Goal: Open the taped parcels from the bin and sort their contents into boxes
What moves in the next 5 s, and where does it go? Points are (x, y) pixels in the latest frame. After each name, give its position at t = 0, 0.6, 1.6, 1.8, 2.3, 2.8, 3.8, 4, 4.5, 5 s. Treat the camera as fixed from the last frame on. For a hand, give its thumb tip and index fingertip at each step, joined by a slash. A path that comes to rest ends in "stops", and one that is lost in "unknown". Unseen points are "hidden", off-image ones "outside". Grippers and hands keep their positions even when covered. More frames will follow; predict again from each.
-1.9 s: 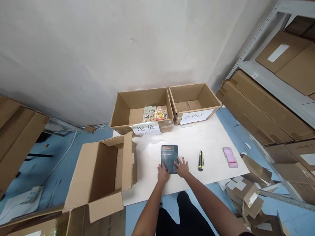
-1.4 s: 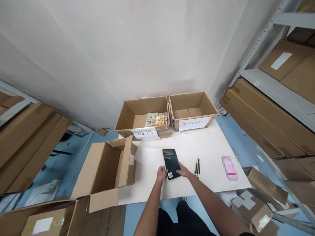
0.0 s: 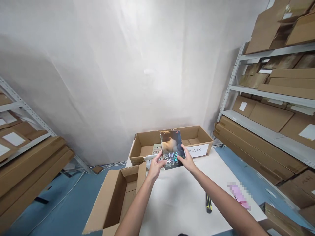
dark paperback book: (172, 149) (172, 148) (165, 139) (164, 147) (148, 154) (148, 154) (148, 154) hidden hidden hidden
open cardboard box with flaps: (122, 197) (122, 197) (122, 197) (122, 197) (122, 197) (122, 197) (133, 199) (135, 206) (197, 188) outside
translucent plastic wrapping: (163, 177) (163, 177) (163, 177) (163, 177) (163, 177) (177, 184) (122, 203) (126, 216) (209, 213) outside
left hand: (167, 160)/(164, 149) (171, 162)/(166, 149) (154, 142)/(150, 138) (158, 148)/(154, 144) (159, 192)/(157, 187) (178, 209)/(179, 198) outside/(123, 231) outside outside outside
right hand: (176, 156)/(179, 144) (173, 158)/(172, 149) (169, 141)/(173, 137) (173, 148)/(177, 144) (180, 195)/(181, 188) (178, 195)/(180, 191) (127, 218)/(125, 203) (138, 231)/(136, 213) outside outside

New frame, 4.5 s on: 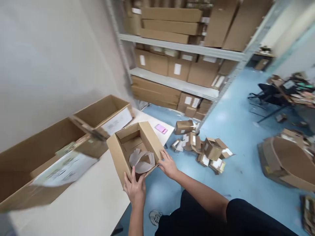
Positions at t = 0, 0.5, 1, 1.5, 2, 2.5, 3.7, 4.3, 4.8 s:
open cardboard box with flaps: (136, 151) (199, 128) (209, 139) (209, 139) hidden hidden hidden hidden hidden
translucent plastic wrapping: (141, 160) (211, 127) hidden hidden hidden hidden hidden hidden hidden
left hand: (144, 177)/(145, 174) (205, 135)/(206, 135) (195, 127)/(195, 123) (145, 167)/(139, 158) outside unknown
right hand: (159, 167)/(157, 163) (217, 140)/(216, 137) (207, 130)/(207, 123) (158, 150)/(151, 142) outside unknown

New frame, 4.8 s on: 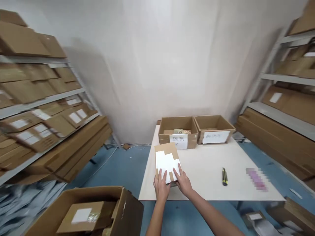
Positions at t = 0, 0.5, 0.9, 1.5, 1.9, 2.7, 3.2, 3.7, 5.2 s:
taped parcel with white labels: (167, 162) (182, 163) (189, 159) (192, 161) (191, 163) (194, 164) (196, 163) (196, 161) (191, 160)
yellow and black utility knife: (224, 176) (224, 176) (224, 176) (224, 176) (224, 174) (191, 151) (194, 156) (211, 176) (215, 162)
left hand: (167, 184)/(166, 171) (181, 178)/(176, 166) (193, 173)/(196, 170) (188, 165)/(186, 152) (192, 168)/(187, 155) (195, 170)/(189, 156) (195, 171)/(189, 156) (196, 168)/(189, 155) (206, 168)/(200, 158)
right hand: (179, 183)/(172, 169) (190, 180)/(186, 167) (201, 179)/(201, 164) (205, 174)/(199, 164) (225, 175)/(227, 171) (195, 157)/(191, 150) (197, 161)/(193, 155) (217, 184)/(211, 176) (216, 162)/(214, 160)

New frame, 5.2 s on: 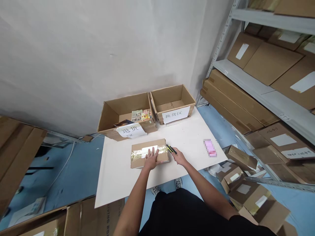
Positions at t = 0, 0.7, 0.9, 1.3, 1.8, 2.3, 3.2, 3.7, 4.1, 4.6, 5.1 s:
taped parcel with white labels: (149, 153) (149, 153) (150, 154) (149, 152) (151, 153) (151, 152) (154, 150) (153, 150) (158, 151) (157, 153) (138, 159)
yellow and black utility knife: (172, 150) (176, 156) (171, 147) (163, 132) (164, 146) (171, 136) (173, 149) (177, 149) (177, 137) (167, 152) (150, 160)
left hand: (162, 160)/(158, 149) (162, 160)/(158, 149) (151, 156)/(147, 149) (150, 162)/(143, 160) (149, 158)/(145, 152) (159, 164)/(155, 149) (165, 156)/(158, 147) (155, 153)/(150, 146) (162, 161)/(154, 156) (155, 163)/(153, 155) (139, 168)/(133, 161)
right hand: (172, 152)/(171, 148) (175, 160)/(175, 156) unknown

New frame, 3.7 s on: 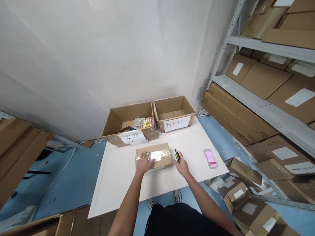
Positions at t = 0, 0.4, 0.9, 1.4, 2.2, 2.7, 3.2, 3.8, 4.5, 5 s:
taped parcel with white labels: (154, 157) (158, 158) (157, 160) (138, 165) (125, 171) (137, 169) (138, 169) (138, 166) (138, 164) (145, 159)
yellow and black utility knife: (177, 157) (177, 144) (168, 158) (154, 165) (130, 173) (133, 159) (135, 158) (141, 173) (158, 161) (163, 157)
left hand: (155, 160)/(151, 153) (162, 169)/(154, 163) (155, 170)/(153, 162) (138, 175)/(133, 167) (117, 176)/(115, 168) (134, 176)/(131, 160) (134, 176)/(131, 159) (134, 175)/(131, 159) (135, 170)/(130, 159) (145, 171)/(141, 164)
right hand: (175, 160)/(178, 152) (172, 148)/(179, 144) (167, 158)/(167, 159) (150, 161)/(153, 165) (125, 173)/(131, 171) (133, 163)/(133, 154) (136, 161)/(134, 154) (141, 181)/(141, 174) (152, 167)/(160, 157) unknown

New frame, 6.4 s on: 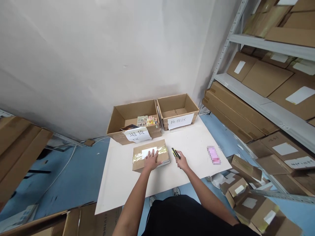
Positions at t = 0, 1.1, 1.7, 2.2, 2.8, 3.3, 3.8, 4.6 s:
taped parcel with white labels: (151, 155) (150, 158) (151, 155) (153, 157) (153, 157) (149, 157) (144, 159) (142, 159)
yellow and black utility knife: (176, 154) (164, 145) (173, 152) (173, 148) (173, 151) (186, 157) (193, 158) (188, 161)
left hand: (162, 160)/(157, 150) (153, 164)/(147, 161) (162, 164)/(156, 153) (164, 162)/(157, 153) (165, 162)/(157, 153) (160, 161)/(152, 153) (152, 160)/(147, 154) (136, 161)/(127, 157)
right hand: (174, 157)/(174, 152) (160, 154)/(165, 143) (174, 154)/(173, 148) (173, 152)/(171, 146) (172, 155)/(171, 150) (184, 158)/(186, 160) (187, 160)/(188, 156) (150, 153)/(154, 145)

